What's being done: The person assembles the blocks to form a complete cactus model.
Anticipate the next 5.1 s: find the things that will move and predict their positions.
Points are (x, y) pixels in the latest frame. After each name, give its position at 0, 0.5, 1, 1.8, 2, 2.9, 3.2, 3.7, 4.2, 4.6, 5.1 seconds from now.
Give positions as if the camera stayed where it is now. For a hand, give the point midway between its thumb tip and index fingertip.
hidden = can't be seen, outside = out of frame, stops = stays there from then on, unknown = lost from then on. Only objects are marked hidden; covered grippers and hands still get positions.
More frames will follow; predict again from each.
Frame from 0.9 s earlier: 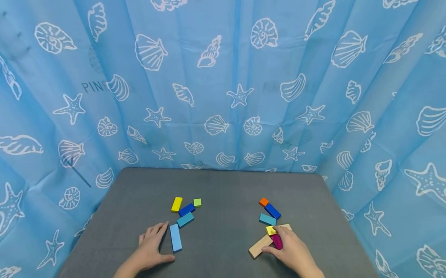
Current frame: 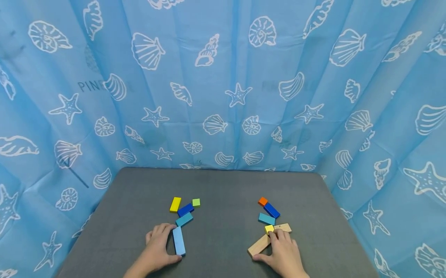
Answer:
long light blue block: (179, 241) (199, 252) (217, 259) (227, 262) stops
long wooden block: (259, 246) (259, 245) (259, 245) (254, 236) (248, 231) (229, 230) (227, 232) stops
left hand: (185, 242) (205, 253) (223, 258) (234, 261) (234, 260) (232, 263) (232, 264) (233, 264) (232, 258) (234, 246) (235, 248)
right hand: (265, 247) (263, 248) (263, 250) (257, 238) (251, 233) (232, 230) (230, 232) (229, 233) (229, 229) (246, 221) (267, 223)

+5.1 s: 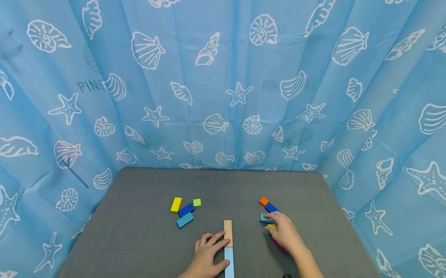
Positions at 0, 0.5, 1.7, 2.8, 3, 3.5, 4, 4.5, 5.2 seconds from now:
small yellow cube: (272, 226) (272, 228) (265, 218) (238, 211) (233, 211) (227, 214) stops
right hand: (268, 223) (274, 229) (265, 220) (238, 212) (234, 212) (228, 215) (228, 215) (235, 215) (252, 220)

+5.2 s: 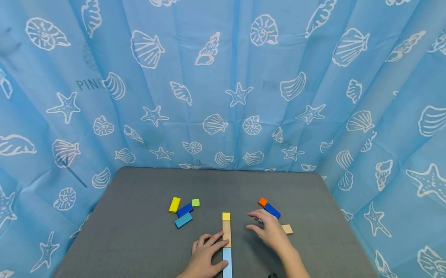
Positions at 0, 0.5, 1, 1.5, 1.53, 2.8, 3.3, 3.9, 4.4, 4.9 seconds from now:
magenta block: (281, 244) (281, 244) (278, 241) (278, 244) (278, 244) (246, 226) (241, 227) stops
right hand: (251, 221) (265, 229) (279, 241) (282, 249) (283, 249) (250, 228) (244, 228) (243, 229) (250, 224) (265, 221)

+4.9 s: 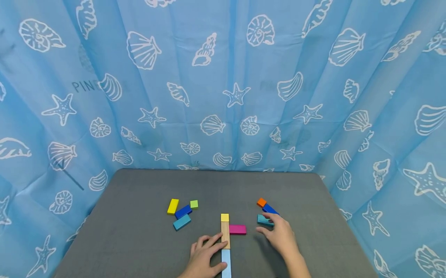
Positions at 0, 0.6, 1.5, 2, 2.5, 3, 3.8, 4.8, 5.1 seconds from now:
short wooden block with dots: (282, 230) (282, 230) (282, 230) (282, 229) (278, 221) (264, 214) (245, 212) (242, 215) (241, 217)
right hand: (264, 221) (277, 225) (284, 229) (287, 230) (282, 221) (267, 215) (249, 212) (245, 217) (244, 217)

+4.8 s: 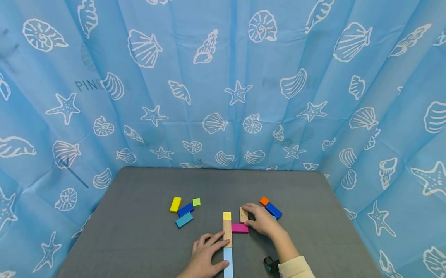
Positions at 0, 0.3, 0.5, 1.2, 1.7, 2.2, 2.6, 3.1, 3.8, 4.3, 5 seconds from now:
teal block: (269, 219) (269, 219) (269, 219) (269, 219) (267, 218) (267, 218) (262, 216) (249, 206) (245, 198) stops
right hand: (247, 216) (246, 215) (247, 214) (259, 216) (273, 219) (275, 220) (268, 217) (254, 208) (249, 198) stops

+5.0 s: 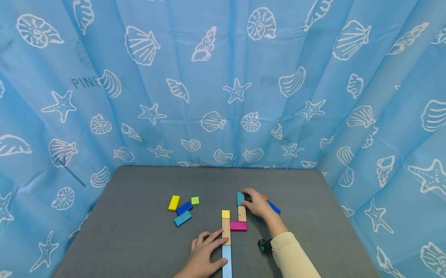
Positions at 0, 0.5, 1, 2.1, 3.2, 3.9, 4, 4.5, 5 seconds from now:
teal block: (183, 219) (183, 219) (183, 219) (184, 218) (188, 223) (189, 223) (190, 222) (193, 224) (194, 224)
left hand: (234, 248) (234, 248) (234, 248) (190, 219) (194, 223) (195, 222) (195, 220) (199, 224) (199, 224)
right hand: (245, 196) (245, 198) (244, 212) unknown

